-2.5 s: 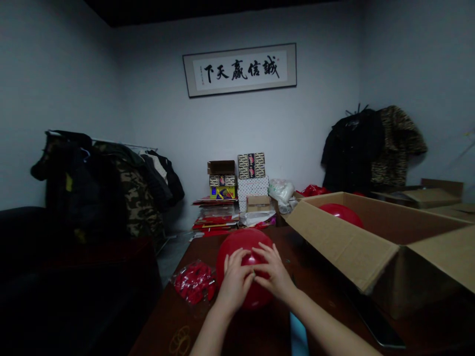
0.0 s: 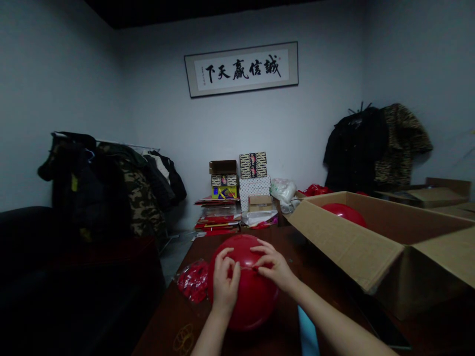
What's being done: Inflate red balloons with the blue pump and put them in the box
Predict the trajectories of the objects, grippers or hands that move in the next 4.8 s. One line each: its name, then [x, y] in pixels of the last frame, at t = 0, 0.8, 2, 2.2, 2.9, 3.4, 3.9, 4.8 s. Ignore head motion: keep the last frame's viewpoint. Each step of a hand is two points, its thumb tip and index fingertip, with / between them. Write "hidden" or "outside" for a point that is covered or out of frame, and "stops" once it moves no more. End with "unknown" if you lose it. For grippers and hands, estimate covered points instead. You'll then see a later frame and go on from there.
red balloon: [243, 281] [245, 276] [258, 275] [247, 281] [257, 277] [240, 277] [260, 283] [274, 276]
left hand: [236, 265]/[238, 269] [244, 268]/[254, 262] [249, 271]/[255, 270] [252, 270]/[259, 268] [254, 268]/[261, 265] [248, 272]/[256, 271] [245, 265]/[250, 267] [254, 277]/[261, 272]
right hand: [257, 269]/[255, 269] [257, 273]/[255, 274] [254, 273]/[250, 271] [254, 269]/[254, 270] [258, 262]/[257, 264] [261, 258]/[261, 266] [267, 257]/[272, 261] [269, 252]/[273, 258]

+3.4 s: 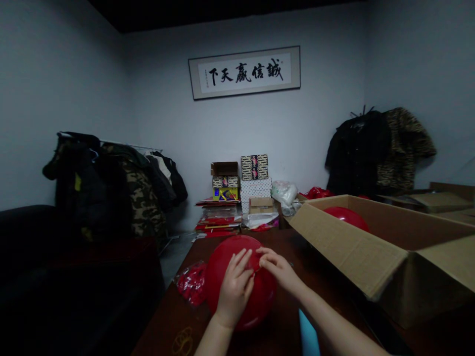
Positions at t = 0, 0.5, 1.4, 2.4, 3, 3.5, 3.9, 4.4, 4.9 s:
red balloon: [240, 281] [261, 287] [276, 281] [250, 286] [269, 277] [271, 263] [260, 257] [243, 293] [258, 283]
left hand: [249, 276]/[257, 275] [246, 269]/[251, 271] [255, 281]/[262, 276] [252, 275]/[257, 276] [245, 272]/[247, 266] [244, 277]/[247, 280] [240, 279]/[244, 281] [238, 277]/[241, 279] [243, 281]/[251, 278]
right hand: [262, 261]/[262, 270] [268, 260]/[273, 265] [270, 256]/[274, 262] [258, 280]/[252, 265] [255, 272]/[254, 272] [251, 276]/[249, 277] [250, 276]/[247, 276] [253, 276]/[252, 276] [251, 279]/[247, 275]

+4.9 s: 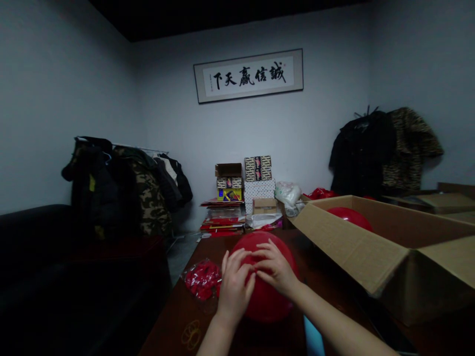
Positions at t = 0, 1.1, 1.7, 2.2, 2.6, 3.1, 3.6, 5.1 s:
red balloon: [263, 275] [309, 206] [362, 185] [381, 191] [393, 193] [412, 207] [421, 203] [415, 217]
left hand: [250, 273]/[256, 271] [297, 247]/[299, 246] [353, 231]/[357, 228] [382, 227]/[385, 227] [398, 229]/[398, 230] [411, 240]/[407, 237] [384, 239]/[383, 234] [246, 272]/[247, 269]
right hand: [257, 272]/[252, 268] [302, 244]/[296, 243] [359, 224]/[353, 222] [385, 220]/[378, 218] [404, 223]/[394, 201] [424, 228]/[411, 215] [405, 229]/[394, 215] [258, 276]/[253, 266]

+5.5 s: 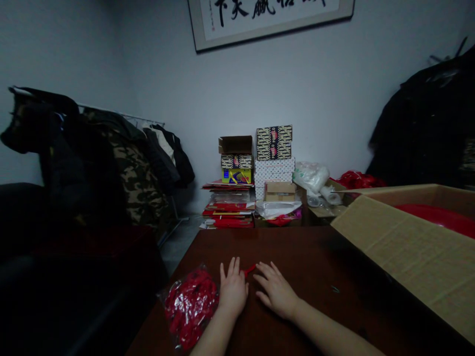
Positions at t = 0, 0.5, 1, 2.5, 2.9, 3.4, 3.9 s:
red balloon: [246, 272] [245, 271] [275, 330] outside outside [270, 348] outside
left hand: [246, 282]/[245, 273] [242, 273]/[245, 273] [261, 322]/[268, 325] outside outside [265, 331]/[271, 332] outside
right hand: [258, 295]/[253, 277] [252, 267]/[249, 270] [292, 340]/[290, 340] outside outside outside outside

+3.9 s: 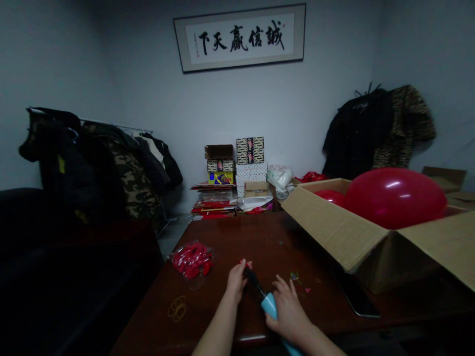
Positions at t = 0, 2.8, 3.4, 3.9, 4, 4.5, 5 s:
red balloon: [246, 269] [238, 260] stops
blue hand pump: [272, 310] [264, 327] [260, 324] [259, 321] [259, 321] [261, 324] [263, 328]
left hand: [245, 259]/[250, 263] [245, 276]/[246, 282] stops
right hand: [270, 315]/[271, 300] [265, 327]/[265, 323] [264, 330]/[266, 323] unknown

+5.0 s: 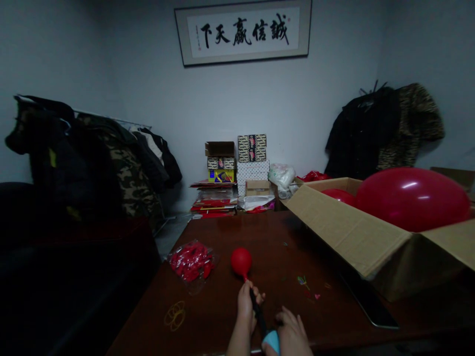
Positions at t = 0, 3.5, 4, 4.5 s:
blue hand pump: [270, 339] [263, 322] [267, 336] [273, 351]
right hand: [266, 335]/[269, 323] [260, 321]/[265, 308] unknown

